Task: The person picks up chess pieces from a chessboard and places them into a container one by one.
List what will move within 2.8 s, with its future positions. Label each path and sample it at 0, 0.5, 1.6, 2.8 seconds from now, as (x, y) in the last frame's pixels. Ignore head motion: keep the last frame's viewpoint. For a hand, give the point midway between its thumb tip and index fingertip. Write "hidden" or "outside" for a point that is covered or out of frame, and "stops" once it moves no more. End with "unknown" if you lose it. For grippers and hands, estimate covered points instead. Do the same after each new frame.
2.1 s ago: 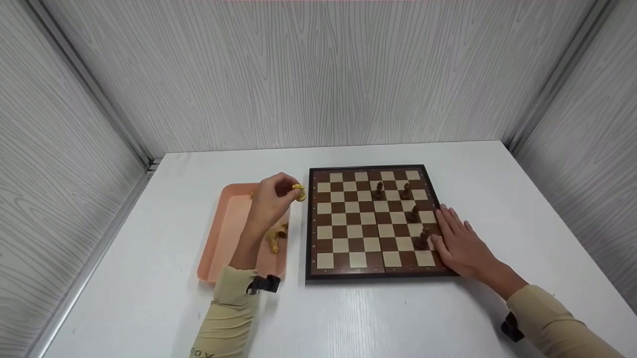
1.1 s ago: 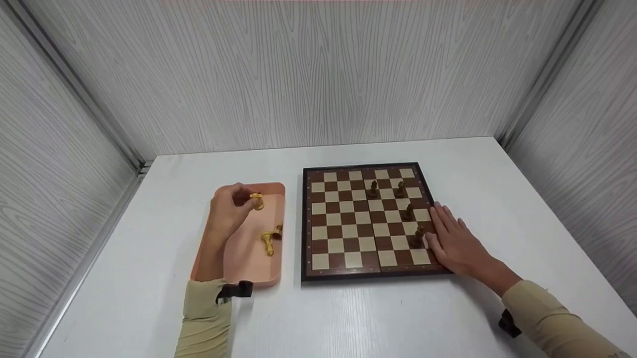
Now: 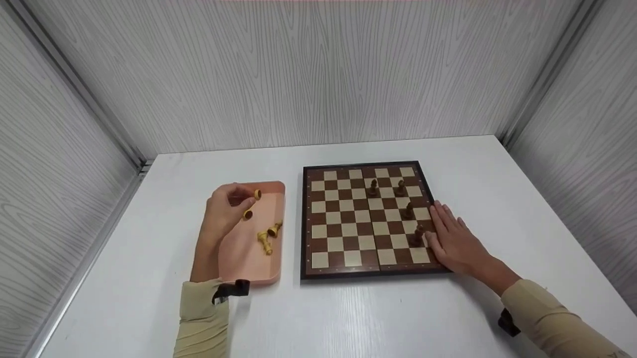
left hand: (250, 192) (281, 188) (341, 174) (365, 175)

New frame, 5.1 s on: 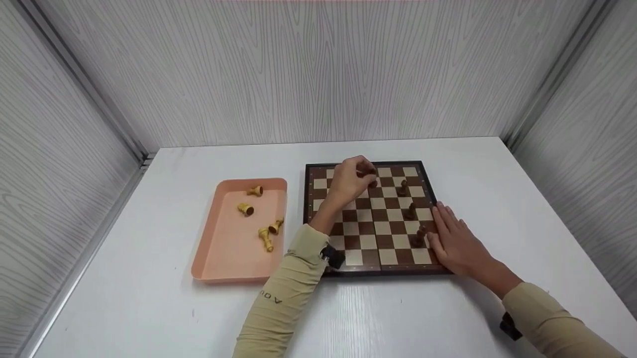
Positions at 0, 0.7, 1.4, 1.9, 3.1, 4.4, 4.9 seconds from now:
dark brown chess piece: (373, 182) (357, 185) (329, 190) (304, 190) (275, 192) (261, 194) (261, 194)
left hand: (370, 168) (354, 171) (326, 177) (301, 178) (271, 181) (271, 179) (303, 181)

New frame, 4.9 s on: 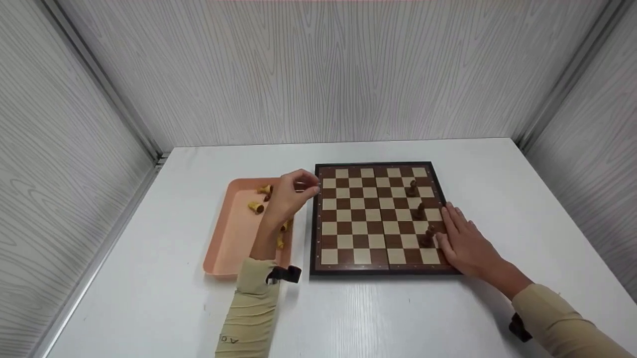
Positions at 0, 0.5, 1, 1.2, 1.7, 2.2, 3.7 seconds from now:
left hand: (314, 180) (342, 179) (366, 179) (373, 179) (389, 180) (399, 180) (411, 178)

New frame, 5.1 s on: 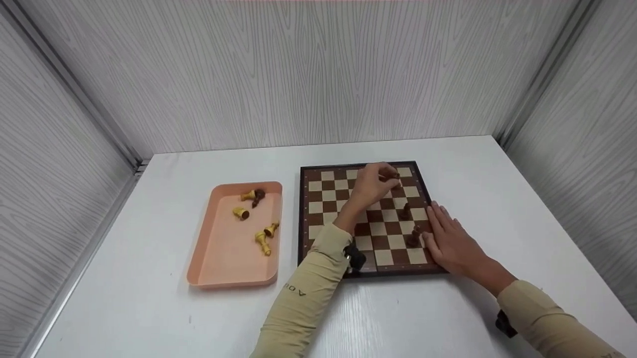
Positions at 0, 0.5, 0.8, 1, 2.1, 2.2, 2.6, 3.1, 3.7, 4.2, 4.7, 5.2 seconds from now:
dark brown chess piece: (396, 183) (383, 185) (377, 187) (373, 188) (338, 198) (332, 198) (315, 198) (299, 201) (268, 202) (258, 204) (257, 210) (257, 210)
left hand: (394, 173) (382, 173) (377, 174) (375, 176) (337, 183) (331, 182) (314, 182) (295, 183) (267, 184) (258, 189) (255, 191) (263, 190)

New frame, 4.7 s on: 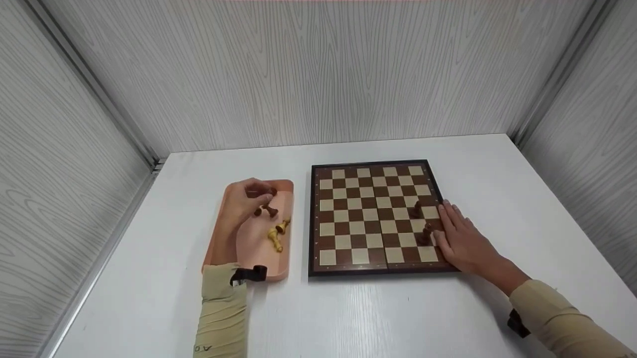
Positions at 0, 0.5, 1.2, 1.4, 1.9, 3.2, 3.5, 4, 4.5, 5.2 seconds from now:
left hand: (267, 187) (276, 187) (299, 184) (309, 185) (326, 186) (375, 193) (390, 192) (403, 192) (411, 195) (417, 198)

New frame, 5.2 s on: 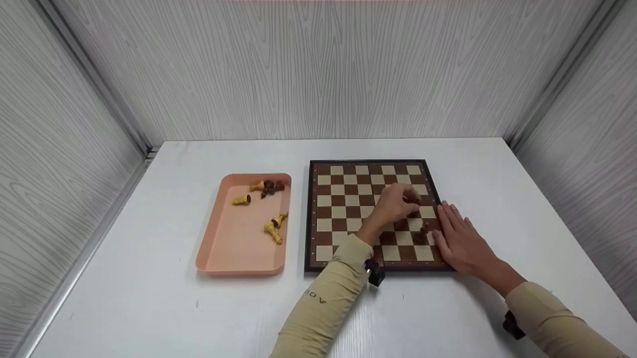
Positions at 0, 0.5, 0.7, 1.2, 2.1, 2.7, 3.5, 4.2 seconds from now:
dark brown chess piece: (413, 210) (413, 210) (413, 210) (415, 208) (399, 205) (383, 201) (354, 196) (326, 187)
left hand: (415, 197) (414, 197) (414, 197) (415, 193) (399, 193) (384, 190) (353, 184) (321, 176)

